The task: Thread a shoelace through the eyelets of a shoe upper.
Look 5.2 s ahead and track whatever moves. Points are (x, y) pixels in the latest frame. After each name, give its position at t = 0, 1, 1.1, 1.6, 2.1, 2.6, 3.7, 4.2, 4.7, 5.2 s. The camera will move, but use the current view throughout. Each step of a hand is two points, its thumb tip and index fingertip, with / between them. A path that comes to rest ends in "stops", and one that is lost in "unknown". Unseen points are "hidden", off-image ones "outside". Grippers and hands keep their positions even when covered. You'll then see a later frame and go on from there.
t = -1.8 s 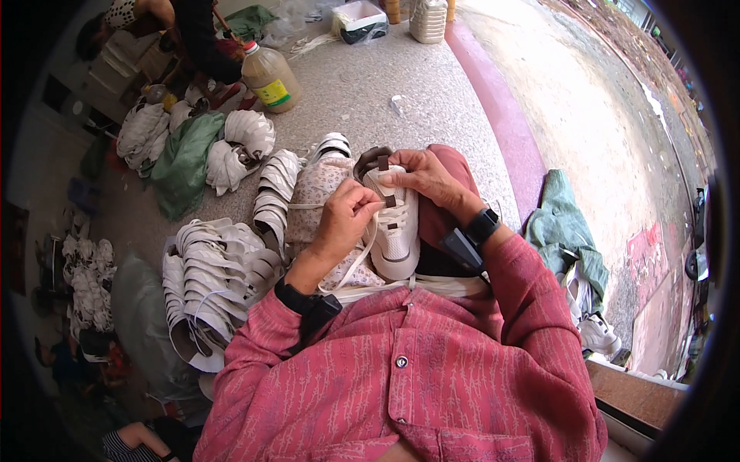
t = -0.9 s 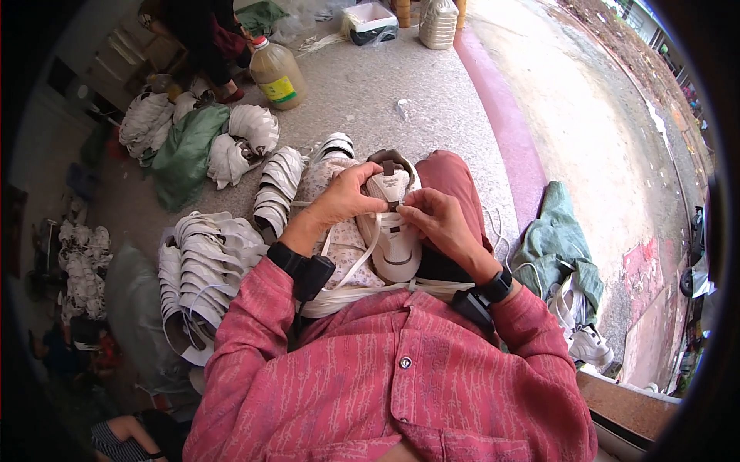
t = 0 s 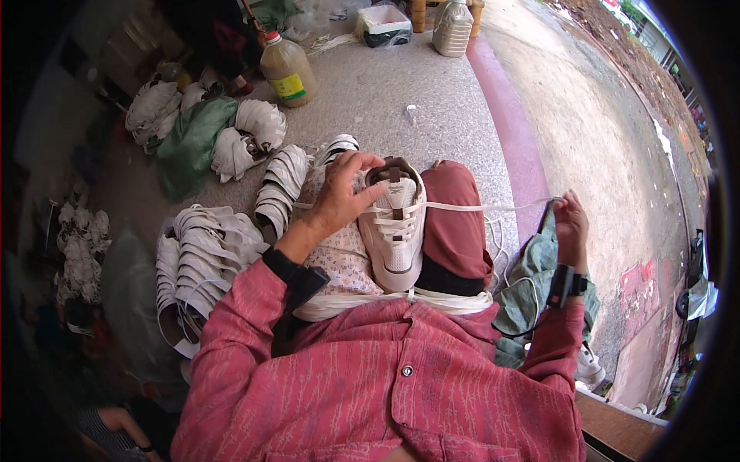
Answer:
left hand: (384, 189)/(382, 170) (377, 203)/(379, 200) (377, 209)/(379, 204) (376, 220)/(374, 212) (381, 212)/(376, 207) (380, 206)/(377, 197) (375, 209)/(372, 199) (299, 220)/(299, 225) (396, 196)/(398, 189) (403, 207)/(405, 199)
right hand: (570, 193)/(570, 189) (445, 190)/(434, 192) (447, 187)/(435, 190) (447, 176)/(431, 178) (447, 183)/(430, 183) (429, 205)/(414, 214) (477, 177)/(462, 178) (572, 214)/(564, 208) (532, 198)/(527, 192) (431, 215)/(428, 215)

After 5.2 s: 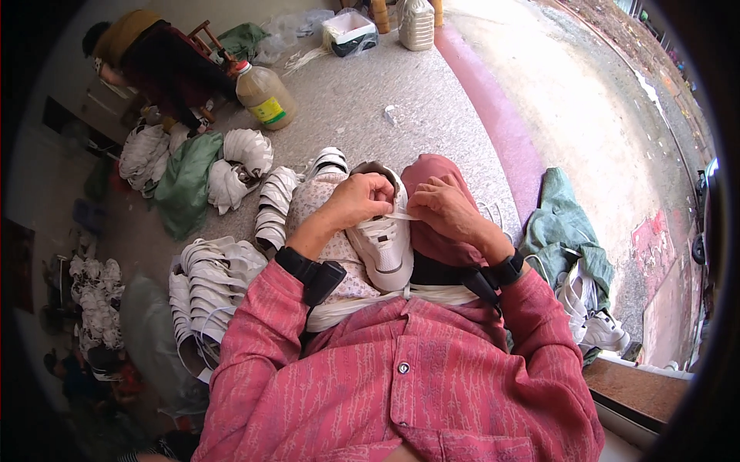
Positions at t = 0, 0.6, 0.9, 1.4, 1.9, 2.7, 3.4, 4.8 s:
flat white shoelace: (388, 216) (393, 216) (393, 216) (393, 215) (378, 207) (370, 218) (368, 212) (367, 223)
left hand: (389, 208)/(389, 201) (390, 210)/(391, 204) (390, 211)/(390, 206) (386, 205)/(385, 202) (220, 131)/(217, 129) (356, 262)/(362, 255) (204, 230)/(211, 220) (359, 223)/(358, 224)
right hand: (416, 212)/(414, 212) (413, 211)/(412, 211) (406, 212)/(404, 207) (401, 208)/(394, 189) (403, 201)/(397, 187) (405, 208)/(396, 195) (379, 194)/(375, 181) (376, 218)/(377, 214)

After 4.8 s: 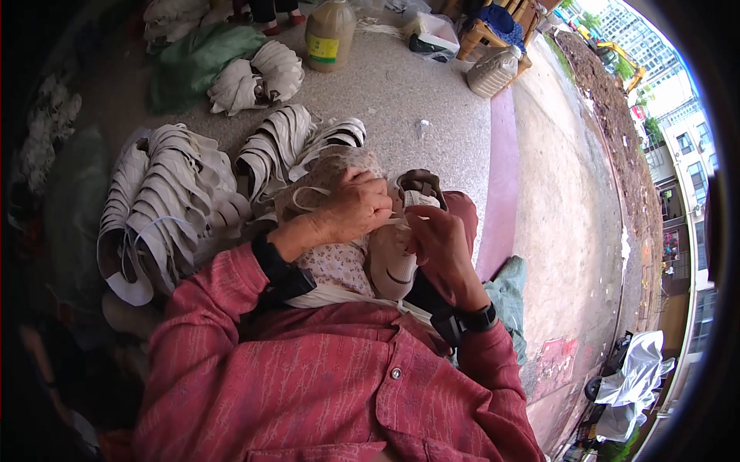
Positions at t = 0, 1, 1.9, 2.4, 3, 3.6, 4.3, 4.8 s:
flat white shoelace: (395, 219) (395, 221) (409, 218) (409, 219) (425, 214) (417, 217) (419, 210) (417, 216)
left hand: (387, 214)/(383, 214) (390, 214)/(396, 199) (401, 209)/(395, 203) (398, 209)/(387, 202) (386, 225)/(378, 219) (418, 211)/(429, 194) (419, 212)/(418, 199) (446, 202)/(441, 213)
right hand: (413, 221)/(407, 216) (408, 214)/(405, 204) (452, 174)/(445, 177) (452, 176)/(447, 178) (510, 210)/(494, 208) (473, 182)/(466, 183) (456, 198)/(447, 210) (432, 231)/(420, 232)

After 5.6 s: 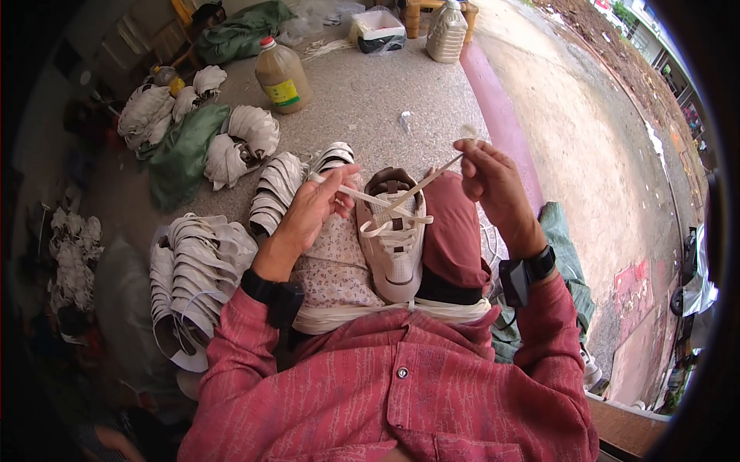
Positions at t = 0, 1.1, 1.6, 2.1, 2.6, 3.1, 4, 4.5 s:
left hand: (337, 171)/(360, 173) (280, 198)/(288, 193) (378, 223)/(376, 211) (385, 218)/(384, 217) (247, 203)/(260, 201) (245, 222)/(254, 214) (230, 214)/(242, 206) (275, 198)/(284, 202)
right hand: (468, 147)/(454, 151) (504, 173)/(498, 169) (533, 158)/(509, 117) (504, 164)/(492, 162) (495, 174)/(488, 172) (494, 170)/(487, 170) (491, 160)/(486, 164) (480, 179)/(476, 180)

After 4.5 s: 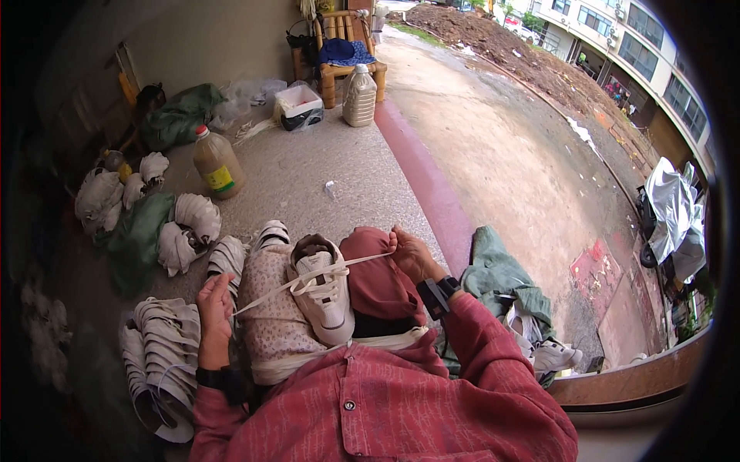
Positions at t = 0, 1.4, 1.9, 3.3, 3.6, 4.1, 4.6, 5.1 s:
flat white shoelace: (321, 271) (327, 275) (332, 274) (320, 268) (316, 275) (312, 275) (309, 271) (305, 270)
left hand: (223, 273)/(230, 276) (317, 245)/(322, 244) (331, 260)/(333, 260) (304, 250)/(299, 249) (252, 247)/(248, 248) (225, 254)/(241, 253) (180, 254)/(196, 249) (181, 250)/(200, 241)
right hand: (397, 226)/(393, 228) (370, 246)/(371, 252) (354, 262)/(354, 267) (364, 234)/(354, 247) (361, 251)/(353, 252) (347, 261)/(338, 258) (337, 265)/(337, 262) (343, 260)/(341, 254)

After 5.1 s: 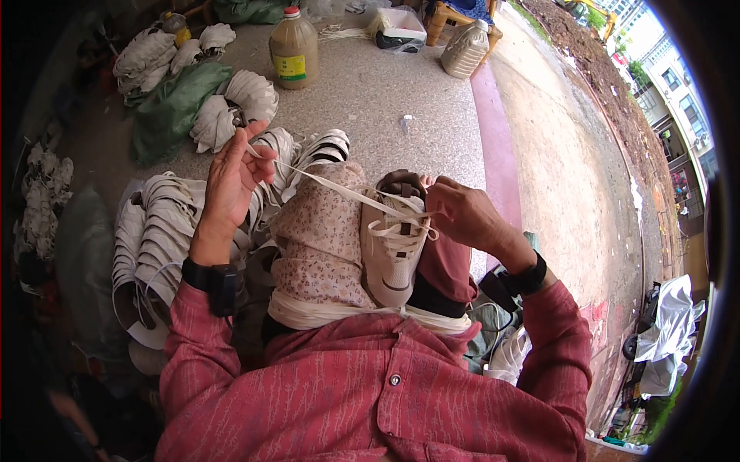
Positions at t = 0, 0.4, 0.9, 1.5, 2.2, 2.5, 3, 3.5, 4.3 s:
flat white shoelace: (392, 213) (397, 211) (409, 218) (408, 221) (401, 219) (399, 217) (395, 213) (383, 218) (392, 222)
left hand: (238, 130)/(264, 126) (317, 177)/(311, 150) (396, 219)/(396, 206) (411, 215)/(415, 209) (411, 208)/(393, 207) (365, 194)/(361, 206) (302, 160)/(319, 162) (247, 152)/(265, 158) (369, 213)/(360, 213)
right hand: (432, 216)/(434, 209) (434, 218)/(435, 207) (434, 224)/(437, 218) (430, 223)/(440, 222) (432, 229)/(442, 229) (463, 225)/(463, 212) (441, 220)/(435, 209) (402, 209)/(400, 206) (391, 211)/(387, 204)

